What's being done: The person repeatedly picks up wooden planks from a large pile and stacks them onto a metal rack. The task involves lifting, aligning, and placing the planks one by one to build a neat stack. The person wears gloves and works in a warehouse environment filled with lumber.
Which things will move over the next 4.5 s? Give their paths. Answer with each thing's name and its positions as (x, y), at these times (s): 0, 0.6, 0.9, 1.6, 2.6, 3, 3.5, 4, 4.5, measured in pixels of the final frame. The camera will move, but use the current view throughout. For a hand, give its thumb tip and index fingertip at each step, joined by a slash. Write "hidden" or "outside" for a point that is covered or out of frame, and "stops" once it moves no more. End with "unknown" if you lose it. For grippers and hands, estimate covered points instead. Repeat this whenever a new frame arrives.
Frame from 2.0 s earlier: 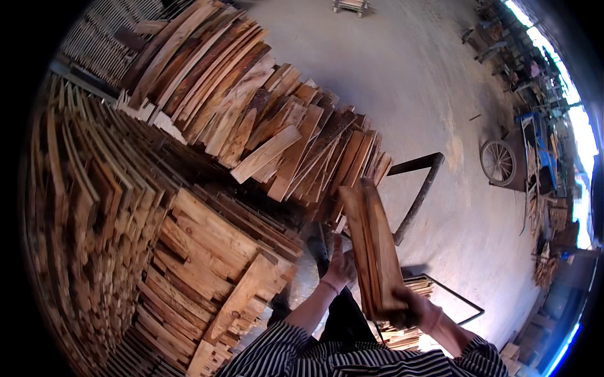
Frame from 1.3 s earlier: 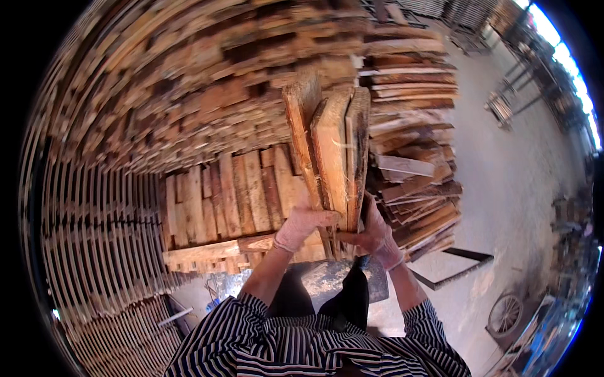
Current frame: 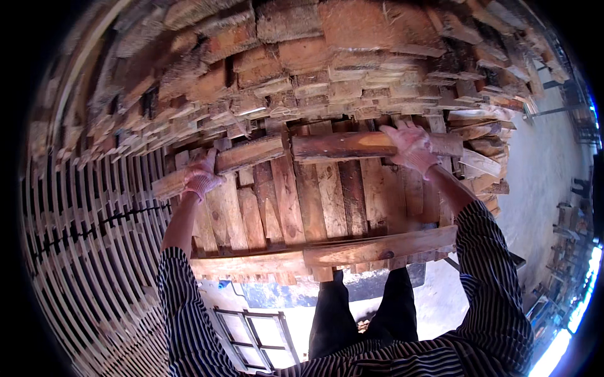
tan wooden planks: (222, 165) (215, 162) (212, 161) stops
reddish-brown wooden planks: (376, 145) (374, 144) (370, 134) stops
bundle of short pale and brown planks: (479, 162) (479, 162) (479, 162) (484, 162) (491, 179) (483, 184) (494, 223) (425, 246) (362, 185)
left hand: (222, 182)/(213, 154) (225, 174)/(217, 143) (230, 170)/(214, 142) (476, 153)/(463, 139) (484, 171)/(470, 164) (489, 181)/(469, 171) (485, 226)/(474, 210) (425, 264)/(407, 241) (335, 204)/(317, 191)
right hand: (393, 157)/(383, 129) (375, 137)/(367, 126) (368, 143)/(364, 121) (484, 173)/(483, 183) (489, 187)/(484, 182) (487, 197)/(477, 192) (498, 240)/(485, 229) (442, 254)/(435, 231) (366, 228)/(381, 188)

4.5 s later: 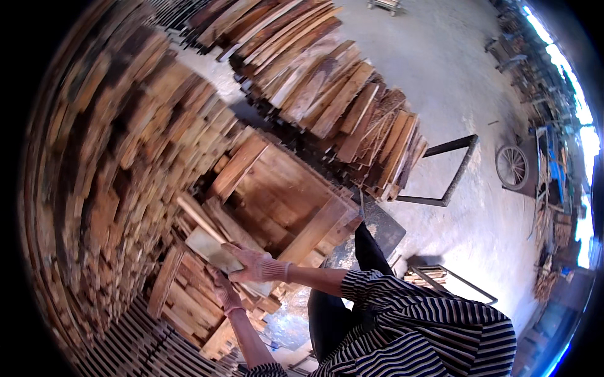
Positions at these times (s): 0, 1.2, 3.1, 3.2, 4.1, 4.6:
pale wooden plank: hidden (376, 118) (186, 246) (177, 261) (198, 325) (159, 308)
golden bark-edged planks: hidden (387, 118) (155, 298) (153, 310) outside (163, 339)
left hand: (215, 268)/(211, 263) (387, 160)/(367, 157) (226, 317)/(211, 297) (226, 320)/(209, 301) (189, 346)/(185, 335) (184, 337)/(187, 323)
right hand: (233, 273)/(229, 238) (384, 125)/(386, 132) (246, 344)/(229, 280) (240, 340)/(224, 281) (194, 347)/(160, 325) (197, 326)/(172, 302)

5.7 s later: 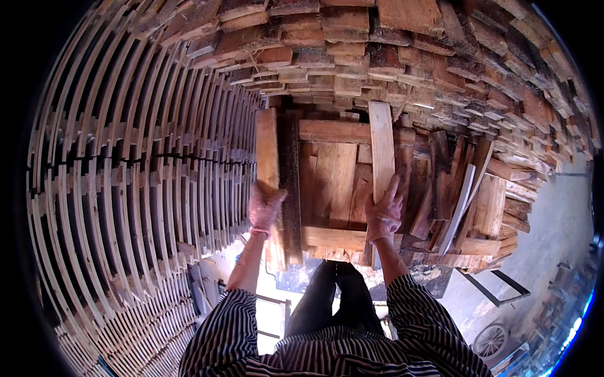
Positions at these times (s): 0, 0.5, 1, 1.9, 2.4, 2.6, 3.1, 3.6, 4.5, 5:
pale wooden plank: (383, 170) (384, 170) (382, 169) (291, 176) (293, 182) stops
golden bark-edged planks: (270, 184) (288, 183) (264, 168) (269, 170) (273, 172) (273, 172) (264, 170) (277, 183) stops
short brown plank: hidden hidden hidden (376, 210) (370, 202) (350, 176) (343, 179) stops
left hand: (284, 192)/(270, 187) (304, 194)/(290, 191) (276, 176)/(257, 164) (273, 166)/(261, 153) (276, 170)/(268, 156) (271, 171)/(261, 158) (261, 165)/(249, 154) (279, 148)/(258, 131) (502, 301)/(502, 281) (510, 293)/(509, 277)
right hand: (371, 192)/(400, 176) (370, 192)/(402, 177) (371, 196)/(400, 177) (287, 182)/(307, 162) (347, 206)/(372, 189) (343, 188)/(367, 169) (406, 194)/(427, 180) (404, 318)/(421, 319) (450, 335)/(446, 333) (439, 340)/(433, 340)

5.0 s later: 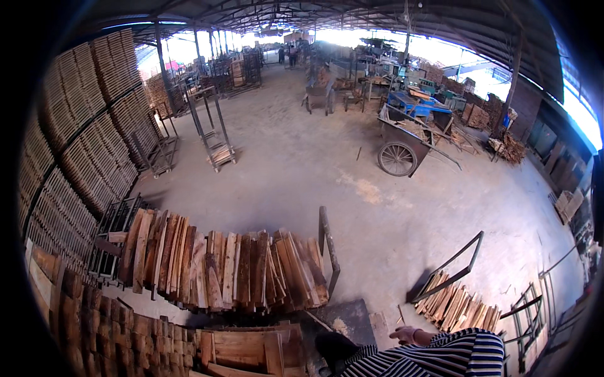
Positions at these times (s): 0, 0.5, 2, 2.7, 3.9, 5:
bundle of bark-covered planks: (288, 269) (288, 269) (266, 268) (269, 289) outside hidden
left hand: (297, 331)/(287, 325) (274, 305)/(269, 304) (272, 281)/(276, 286) (280, 305)/(274, 308) outside (250, 310)/(236, 312)
right hand: (386, 338)/(389, 339) (378, 312)/(369, 307) (276, 270)/(278, 270) (286, 284)/(282, 290) outside (269, 285)/(276, 275)

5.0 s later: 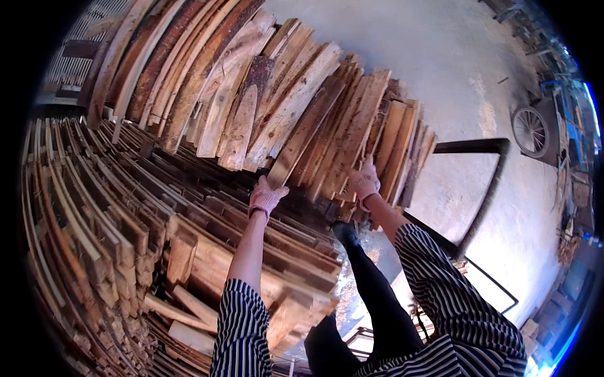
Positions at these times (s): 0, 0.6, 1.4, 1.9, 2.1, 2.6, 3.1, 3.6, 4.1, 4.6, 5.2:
bundle of long brown planks: (326, 130) (368, 146) (331, 134) (360, 129) (363, 128) (351, 204) (341, 264) (209, 312) (211, 298) stops
bundle of light brown planks: hidden hidden hidden hidden hidden (354, 123) (354, 123) (354, 123) (354, 123) (349, 134) (367, 141)
left hand: (289, 188)/(264, 173) (365, 224)/(349, 204) (288, 170)/(302, 173) (351, 162)/(345, 172) (350, 141)/(354, 150) (339, 209)/(350, 210) (330, 329)/(314, 296) (242, 348)/(210, 355) (286, 250)/(260, 237) (319, 164)/(308, 164) (362, 169)/(364, 175)
right hand: (348, 168)/(370, 155) (368, 182)/(359, 180) (319, 152)/(356, 146) (386, 136)/(384, 131) (382, 138)/(387, 131) (379, 228)/(367, 223) (394, 320)/(386, 289) (234, 361)/(219, 334) (319, 262)/(324, 241) (337, 155)/(373, 152) (381, 177)/(385, 171)

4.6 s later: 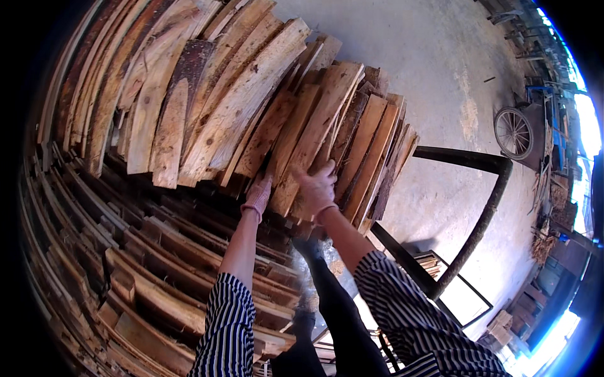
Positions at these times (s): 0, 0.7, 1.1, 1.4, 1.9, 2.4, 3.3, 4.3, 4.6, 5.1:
bundle of light brown planks: (310, 137) (332, 145) (333, 282) (307, 329) outside outside (160, 359) (174, 370) outside (156, 355)
left hand: (273, 173)/(261, 171) (324, 180)/(327, 186) (314, 303)/(325, 299) outside/(299, 359) outside outside outside/(174, 372) (168, 357)/(176, 343) (174, 373)/(180, 358) outside/(171, 375)
right hand: (292, 167)/(338, 161) (346, 192)/(353, 183) (363, 299)/(345, 295) (336, 374)/(331, 354) outside outside outside/(182, 369) outside outside outside

